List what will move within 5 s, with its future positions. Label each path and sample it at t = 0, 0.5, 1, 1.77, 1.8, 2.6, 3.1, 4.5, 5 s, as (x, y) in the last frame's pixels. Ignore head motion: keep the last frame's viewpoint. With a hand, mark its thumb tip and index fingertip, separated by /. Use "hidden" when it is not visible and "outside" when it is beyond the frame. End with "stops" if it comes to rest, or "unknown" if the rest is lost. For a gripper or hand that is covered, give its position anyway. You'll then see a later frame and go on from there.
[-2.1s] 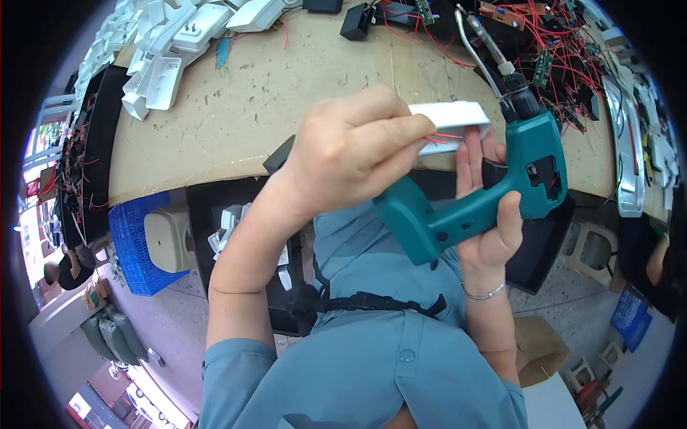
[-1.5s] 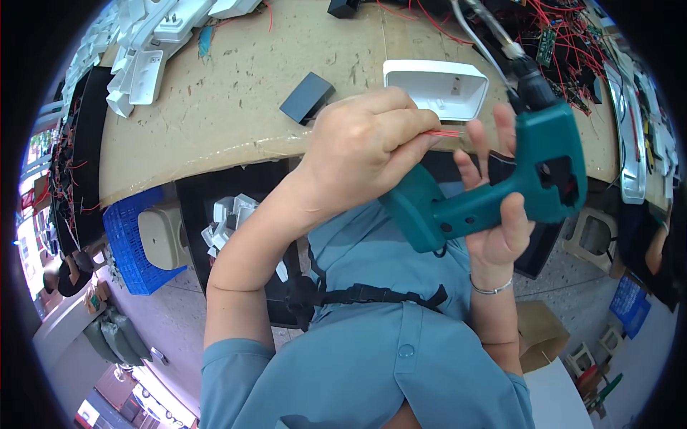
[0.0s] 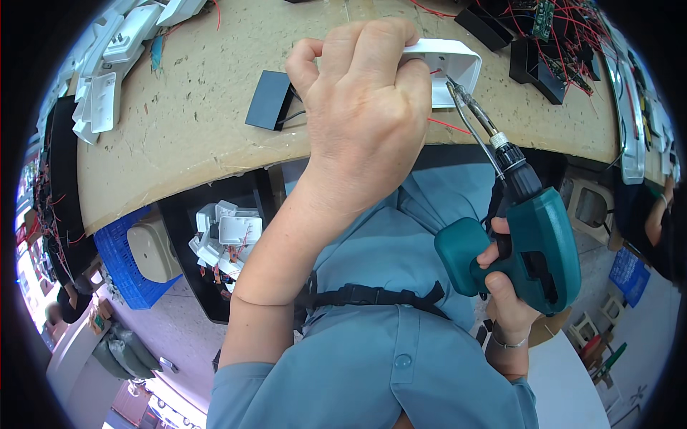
teal soldering gun: (532, 241) (537, 233) (536, 229) (538, 228) (538, 228) (537, 227) (546, 259) (561, 272) (541, 276)
white plastic casing: (432, 72) (437, 71) (435, 72) (434, 72) (434, 72) (434, 73) (433, 73) (415, 68) (415, 68)
left hand: (412, 85)/(405, 83) (400, 91)/(391, 85) (408, 89)/(405, 79) (425, 52)/(425, 45) (425, 51)/(426, 45) (421, 55)/(420, 46) (421, 57)/(417, 51) (427, 116)/(441, 106) (418, 102)/(431, 92)
right hand: (485, 280)/(517, 214) (489, 265)/(517, 211) (486, 267)/(514, 219) (485, 271)/(522, 209) (485, 272)/(522, 209) (481, 270)/(522, 208) (491, 291)/(535, 223) (512, 295)/(545, 233) (485, 300)/(523, 242)

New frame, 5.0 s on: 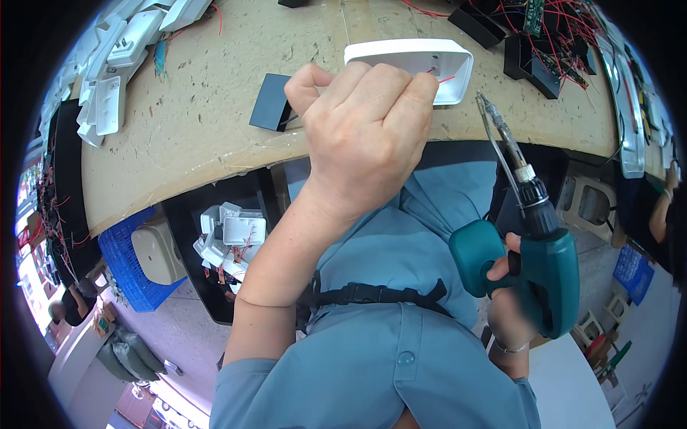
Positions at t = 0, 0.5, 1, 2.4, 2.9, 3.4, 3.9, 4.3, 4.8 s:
teal soldering gun: (541, 270) (531, 236) (530, 222) (532, 221) (530, 217) (528, 235) (549, 257) (553, 245) (550, 228)
white plastic casing: (409, 66) (424, 71) (423, 68) hidden (427, 68) (425, 71) (405, 51) (188, 158) hidden
left hand: (414, 100)/(425, 90) (406, 76)/(406, 75) (405, 70)/(404, 71) unknown
right hand: (486, 295)/(523, 237) (479, 269)/(507, 212) (478, 253)/(502, 202) (479, 260)/(510, 201) (480, 252)/(504, 207) (473, 276)/(509, 211) (496, 286)/(523, 223) (512, 273)/(545, 212) (510, 256)/(538, 195)

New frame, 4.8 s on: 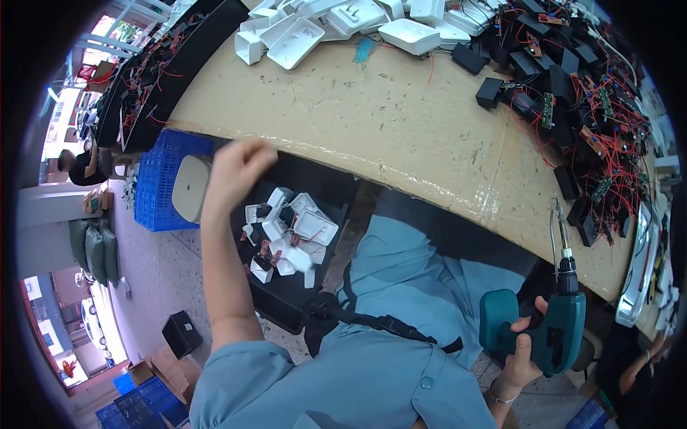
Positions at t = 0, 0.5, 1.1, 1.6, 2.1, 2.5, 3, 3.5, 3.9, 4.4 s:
teal soldering gun: (554, 324) (559, 329) (562, 342) (562, 338) (565, 332) (562, 332) (558, 320) (548, 256) (557, 268) (565, 291)
white plastic casing: (295, 43) (282, 63) (513, 199) (510, 198) (510, 198) (510, 198) (510, 198) (513, 199) (516, 191) (516, 191)
black box module with red wires: (489, 92) (489, 92) (489, 92) (450, 61) (412, 38) (424, 114) (395, 106) (413, 122) (427, 152) (439, 165)
left hand: (270, 156)/(266, 148) (271, 66)/(268, 60) (510, 193)/(521, 165) (504, 98)/(519, 93) (389, 2)/outside (407, 116)/(422, 100) (443, 148)/(465, 141) (465, 162)/(470, 160) (481, 207)/(495, 205) (494, 237)/(500, 231)
right hand: (523, 333)/(553, 302) (530, 334)/(559, 308) (534, 346)/(566, 318) (534, 341)/(563, 315) (537, 337)/(567, 310) (534, 334)/(567, 306) (542, 336)/(562, 288) (548, 263)/(554, 218) (551, 284)/(554, 233) (516, 285)/(563, 258)

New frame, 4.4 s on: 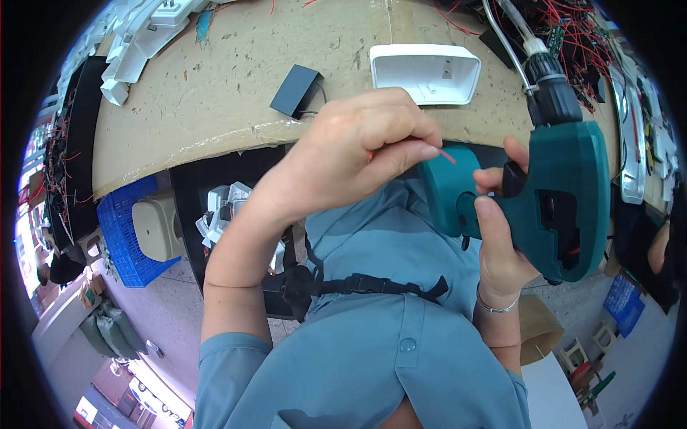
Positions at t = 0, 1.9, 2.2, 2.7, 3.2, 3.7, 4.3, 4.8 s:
teal soldering gun: (553, 188) (531, 176) (549, 207) (540, 268) (537, 234) (535, 213) stops
white plastic casing: (425, 74) (425, 74) (425, 74) (433, 72) (438, 73) stops
black box module with red wires: (296, 91) (309, 96) (309, 97) (304, 97) (312, 93) stops
left hand: (422, 144)/(426, 134) (423, 174)/(425, 170) (422, 159)/(433, 153) (430, 84)/(435, 75) (439, 69)/(438, 66) (440, 63)/(438, 61) (444, 63)/(445, 58) (438, 60)/(449, 52)
right hand: (479, 198)/(535, 142) (460, 189)/(481, 144) (474, 202)/(517, 156) (497, 291)/(524, 240) (494, 263)/(519, 212) (493, 245)/(509, 201) (490, 245)/(511, 216) (488, 255)/(519, 201)

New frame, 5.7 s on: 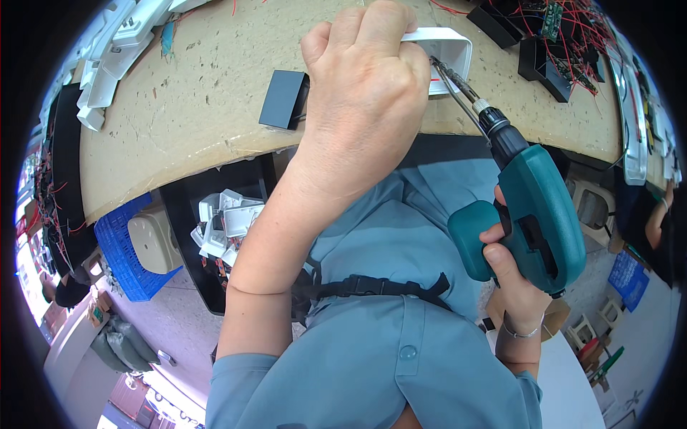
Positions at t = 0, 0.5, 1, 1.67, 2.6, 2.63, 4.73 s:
teal soldering gun: (535, 210) (538, 221) (543, 240) (560, 256) (533, 247) (533, 245) (532, 207)
white plastic casing: (426, 61) (423, 61) (421, 60) (404, 62) (419, 59) (419, 60) (424, 58)
left hand: (415, 51)/(425, 33) (416, 53)/(422, 43) (411, 60)/(405, 54) (412, 133)/(440, 110) (417, 72)/(409, 74) (417, 68)/(408, 71) (416, 68)/(416, 63)
right hand: (486, 253)/(515, 191) (487, 257)/(503, 230) (488, 275)/(523, 210) (511, 278)/(543, 216) (483, 272)/(516, 219) (481, 271)/(512, 217) (480, 235)/(508, 200)

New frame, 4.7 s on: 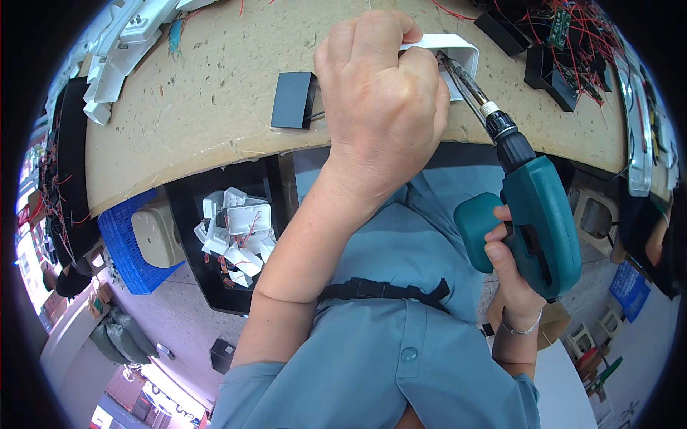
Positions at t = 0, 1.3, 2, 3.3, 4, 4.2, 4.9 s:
teal soldering gun: (535, 217) (532, 223) (558, 253) (559, 232) (567, 234) (570, 246) (572, 251)
white plastic casing: (147, 20) (147, 20) (147, 20) hidden (328, 50) (392, 104) (360, 75)
left hand: (425, 74)/(425, 69) (425, 75)/(424, 66) (416, 76)/(412, 64) (140, 30)/(132, 19) (296, 35)/(309, 15) (389, 68)/(403, 49) outside
right hand: (482, 243)/(512, 209) (482, 255)/(514, 199) (499, 271)/(538, 211) (520, 256)/(556, 196) (528, 251)/(561, 197) (529, 259)/(566, 208) (531, 265)/(565, 211)

